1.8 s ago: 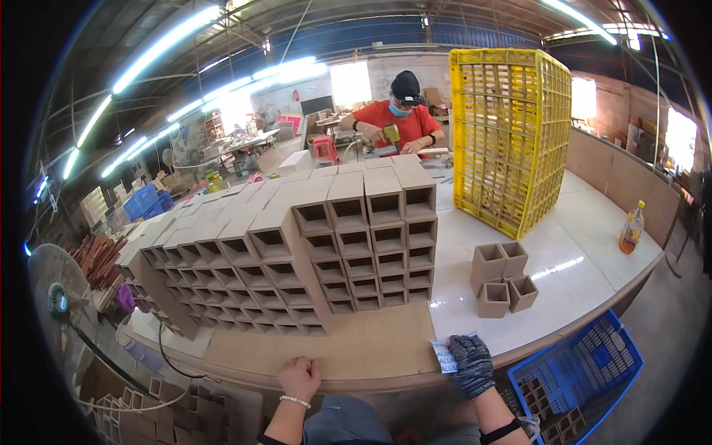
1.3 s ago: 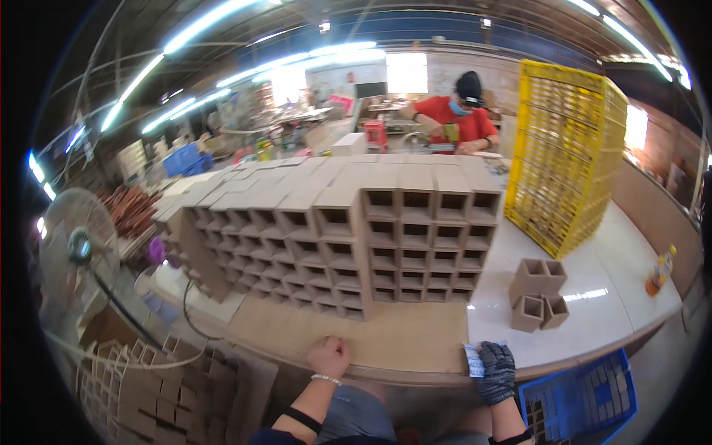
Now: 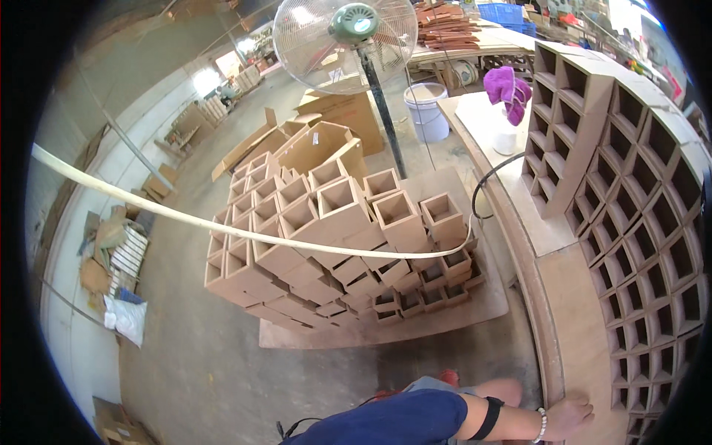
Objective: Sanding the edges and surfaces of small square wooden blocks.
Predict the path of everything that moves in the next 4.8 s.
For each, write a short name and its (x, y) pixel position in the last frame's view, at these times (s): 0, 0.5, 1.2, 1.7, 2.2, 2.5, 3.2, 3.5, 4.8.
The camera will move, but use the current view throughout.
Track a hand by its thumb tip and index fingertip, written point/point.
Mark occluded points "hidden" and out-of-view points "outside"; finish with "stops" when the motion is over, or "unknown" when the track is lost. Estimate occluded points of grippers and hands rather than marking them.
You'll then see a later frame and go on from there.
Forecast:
small square hollow wooden block: (342, 207) (342, 207) (342, 207) (342, 177) (307, 169) (287, 326) outside outside outside
left hand: (578, 429)/(581, 422) (582, 419)/(581, 412) (381, 366)/(380, 342) (361, 205)/(355, 190) (306, 186)/(291, 171) (263, 309)/(279, 283) (578, 439)/(582, 440) outside outside

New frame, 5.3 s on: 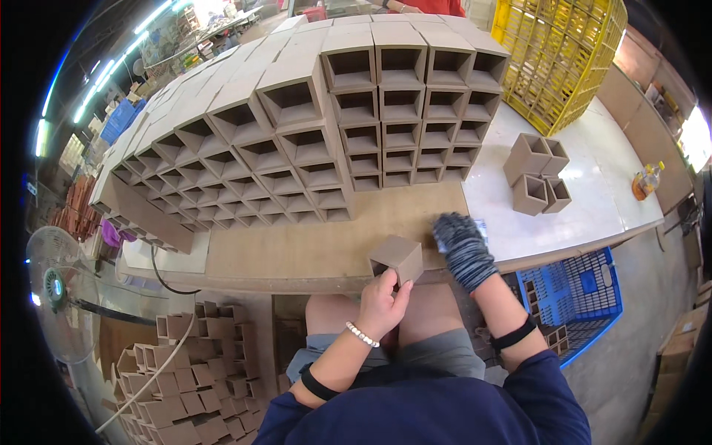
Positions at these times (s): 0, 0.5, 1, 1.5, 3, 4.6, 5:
small square hollow wooden block: (397, 259) (379, 269) (378, 274) (395, 255) (400, 259) (383, 258) (398, 263)
sandpaper sheet with blue-and-white backing: (458, 236) (416, 266) (460, 234) (454, 233) (439, 251) (410, 268) (459, 244)
left hand: (407, 285)/(397, 285) (407, 288)/(396, 291) (370, 263)/(371, 252) (403, 284)/(395, 255) (410, 290)/(408, 279) (407, 282)/(394, 282) (409, 291)/(400, 268)
right hand: (427, 243)/(423, 226) (412, 267)/(404, 250) (468, 252)/(457, 222) (432, 240)/(429, 226) (429, 260)/(423, 240) (420, 241)/(421, 230) (433, 251)/(431, 239)

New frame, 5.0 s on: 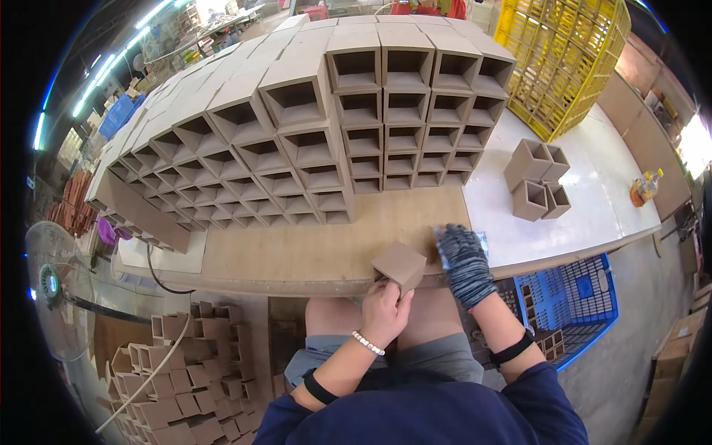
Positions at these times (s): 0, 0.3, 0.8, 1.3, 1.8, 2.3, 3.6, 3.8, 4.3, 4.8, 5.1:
small square hollow wooden block: (399, 267) (403, 261) (387, 264) (398, 266) (387, 265) (395, 263) (395, 270) (378, 284) (379, 283) (376, 297) (373, 300)
sandpaper sheet with blue-and-white backing: (461, 248) (464, 240) (413, 278) (462, 247) (458, 237) (444, 239) (463, 241) (450, 246) (438, 252) (408, 281) (410, 276)
left hand: (410, 295)/(401, 272) (413, 288)/(403, 285) (407, 294)/(401, 284) (407, 289)/(400, 277) (382, 270)/(391, 271) (406, 290)/(397, 261) (405, 299)/(400, 286) (365, 279)/(375, 274) (352, 273)/(370, 265) (359, 276)/(371, 276) (358, 277)/(368, 275)
right hand: (435, 255)/(433, 242) (436, 246)/(433, 231) (412, 283)/(404, 263) (442, 257)/(438, 236) (463, 243)/(454, 219) (424, 249)/(420, 234) (450, 248)/(441, 225) (454, 252)/(445, 228) (452, 269)/(434, 235) (404, 304)/(386, 286) (405, 306)/(390, 284)

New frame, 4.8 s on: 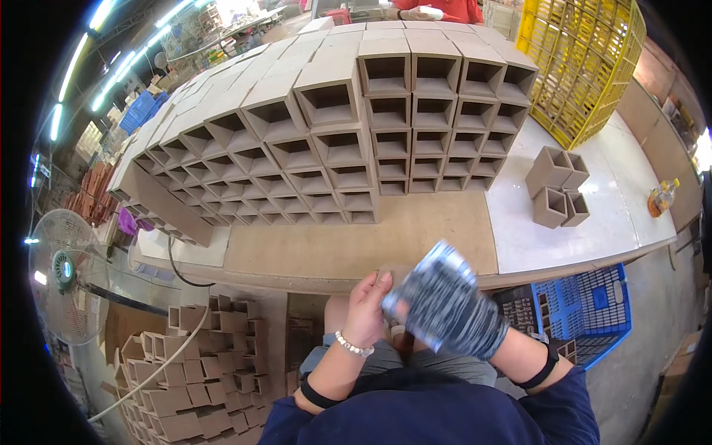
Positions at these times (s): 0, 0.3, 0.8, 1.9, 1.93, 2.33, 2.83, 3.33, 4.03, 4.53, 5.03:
small square hollow wooden block: (397, 298) (394, 301) (401, 288) (389, 287) (388, 286) (383, 279) (394, 287) (378, 284) (406, 287) (395, 284) (387, 280)
sandpaper sheet with blue-and-white backing: (429, 284) (431, 279) (462, 243) (452, 252) (445, 261) (421, 287) (457, 242) (414, 274) (439, 256) (449, 243) (420, 282)
left hand: (381, 277)/(393, 278) (381, 278)/(391, 277) (371, 290)/(388, 270) (377, 289)/(375, 289) (377, 290)/(375, 291) (379, 290)/(373, 298) (375, 286)/(378, 280) (357, 285)/(374, 267) (390, 296)/(410, 267) (380, 279)/(394, 271) (376, 286)/(390, 275)
right hand: (424, 306)/(408, 288) (425, 308)/(411, 286) (472, 264)/(457, 229) (435, 269)/(420, 246) (433, 275)/(418, 251) (415, 314)/(398, 292) (441, 260)/(432, 233) (412, 297)/(394, 276) (442, 266)/(428, 244) (437, 253)/(424, 231) (415, 304)/(396, 283)

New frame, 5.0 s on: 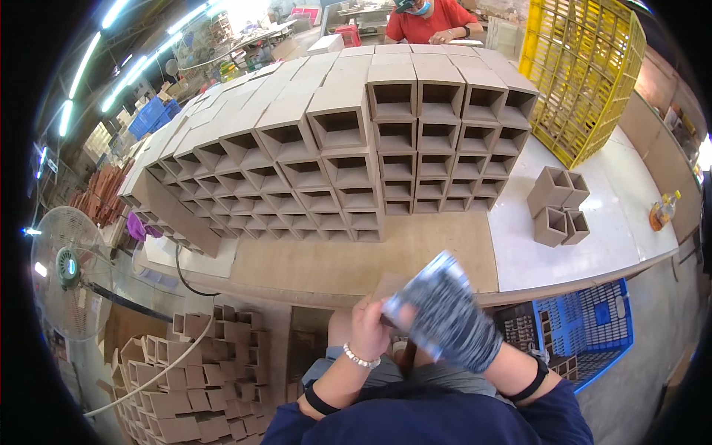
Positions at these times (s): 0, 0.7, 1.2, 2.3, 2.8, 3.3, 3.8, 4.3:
small square hollow wooden block: (394, 296) (407, 292) (399, 297) (409, 308) (400, 322) (385, 338) (399, 338) (400, 333)
sandpaper sheet with blue-and-white backing: (426, 298) (460, 263) (425, 292) (458, 266) (434, 294) (428, 316) (447, 275) (437, 306)
left hand: (383, 301)/(397, 291) (387, 305)/(399, 283) (386, 303)/(409, 286) (385, 292)/(398, 291) (373, 300)/(403, 295) (379, 321)/(395, 327) (385, 322)/(391, 330) (391, 315)/(405, 315)
right hand: (420, 320)/(402, 299) (471, 275)/(459, 249) (415, 322)/(400, 295) (443, 281)/(435, 260) (435, 316)/(416, 294) (428, 333)/(411, 314) (437, 297)/(421, 275) (440, 322)/(424, 303)

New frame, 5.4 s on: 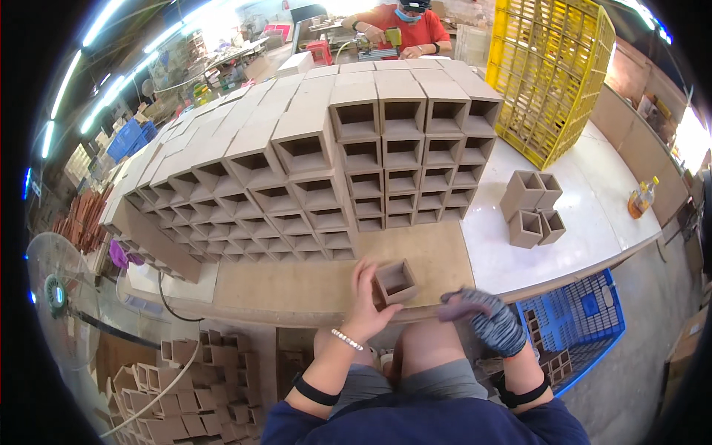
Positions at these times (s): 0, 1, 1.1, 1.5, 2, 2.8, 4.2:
small square hollow wooden block: (394, 283) (507, 245) (533, 242) (566, 215) (555, 211) (562, 219) hidden
sandpaper sheet with blue-and-white backing: (464, 307) (510, 271) (543, 269) (563, 227) (554, 221) (525, 301) (451, 232)
left hand: (396, 303)/(383, 268) (381, 305)/(374, 286) (381, 304)/(375, 287) (377, 303)/(372, 289) (377, 303)/(373, 292) (376, 318)/(369, 303) (264, 444)/(256, 439)
right hand: (468, 307)/(459, 283) (513, 282)/(511, 259) (539, 277)/(540, 254) (574, 235)/(569, 214) (563, 224)/(562, 213) (534, 308)/(529, 285) (466, 225)/(453, 223)

